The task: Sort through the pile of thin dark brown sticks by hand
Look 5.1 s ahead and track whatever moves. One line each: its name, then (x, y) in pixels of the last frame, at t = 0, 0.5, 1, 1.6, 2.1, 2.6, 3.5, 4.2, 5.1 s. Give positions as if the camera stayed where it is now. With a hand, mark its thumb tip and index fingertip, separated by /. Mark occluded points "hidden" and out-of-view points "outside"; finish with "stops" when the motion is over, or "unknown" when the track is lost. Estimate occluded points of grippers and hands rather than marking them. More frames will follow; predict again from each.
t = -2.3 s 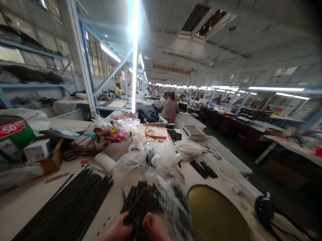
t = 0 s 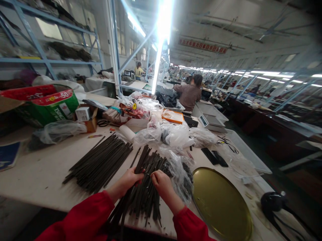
bundle of thin dark brown sticks: (131, 183) (141, 162) (146, 164) (148, 179) (140, 182) (139, 157) (149, 181) (137, 187) (145, 166)
left hand: (146, 175)/(145, 172) (153, 153)/(149, 157) (158, 157)/(155, 160) (160, 171)/(157, 172) (153, 172)/(150, 173) (150, 148)/(147, 151) (160, 173)/(157, 174) (149, 181)/(149, 180) (156, 158)/(154, 163)
right hand: (153, 177)/(150, 180) (159, 164)/(159, 161) (160, 154)/(161, 160) (158, 171)/(157, 174) (156, 176)/(154, 179) (156, 170)/(153, 166) (160, 169)/(156, 174) (148, 187)/(147, 191) (161, 153)/(160, 157)

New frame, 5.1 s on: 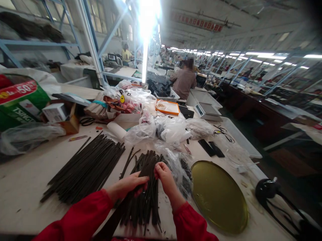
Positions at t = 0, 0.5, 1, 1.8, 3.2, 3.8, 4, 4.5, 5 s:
bundle of thin dark brown sticks: (136, 187) (136, 208) (143, 229) (139, 224) (136, 178) (139, 195) (139, 210) (139, 228) (132, 227)
left hand: (149, 175)/(148, 180) (152, 195)/(150, 197) (160, 221)/(155, 209) (157, 219)/(153, 209) (146, 169)/(146, 168) (149, 176)/(149, 182) (152, 202)/(150, 202) (156, 220)/(153, 208) (149, 221)/(147, 211)
right hand: (155, 165)/(155, 168) (158, 181)/(157, 186) (156, 205)/(153, 207) (155, 209)/(153, 207) (152, 176)/(153, 180) (158, 175)/(157, 178) (159, 184)/(158, 186) (156, 206)/(155, 195) (150, 215)/(149, 215)

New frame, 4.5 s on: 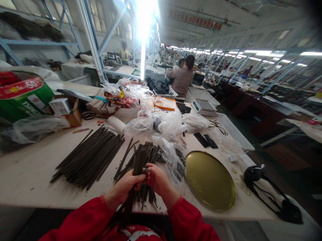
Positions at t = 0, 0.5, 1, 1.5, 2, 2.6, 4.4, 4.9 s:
bundle of thin dark brown sticks: (134, 182) (129, 182) (125, 170) (118, 154) (128, 163) (136, 177) (135, 179) (133, 177)
left hand: (147, 176)/(145, 172) (142, 178)/(141, 175) (139, 162)/(136, 161) (127, 144)/(126, 150) (140, 154)/(138, 156) (149, 168)/(146, 168) (144, 183)/(143, 179) unknown
right hand: (148, 170)/(148, 165) (143, 174)/(142, 176) (140, 163)/(142, 170) (143, 144)/(145, 146) (138, 154)/(136, 159) (156, 156)/(156, 159) (156, 168)/(155, 174) (150, 167)/(148, 173)

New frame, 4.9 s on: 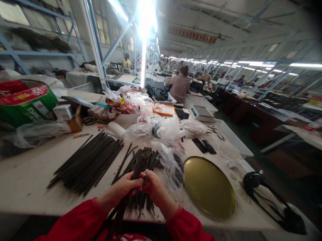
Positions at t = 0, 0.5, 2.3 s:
bundle of thin dark brown sticks: (130, 180) (129, 179) (126, 152)
right hand: (147, 170)/(146, 176) (141, 177)/(141, 181) (145, 160)/(145, 157)

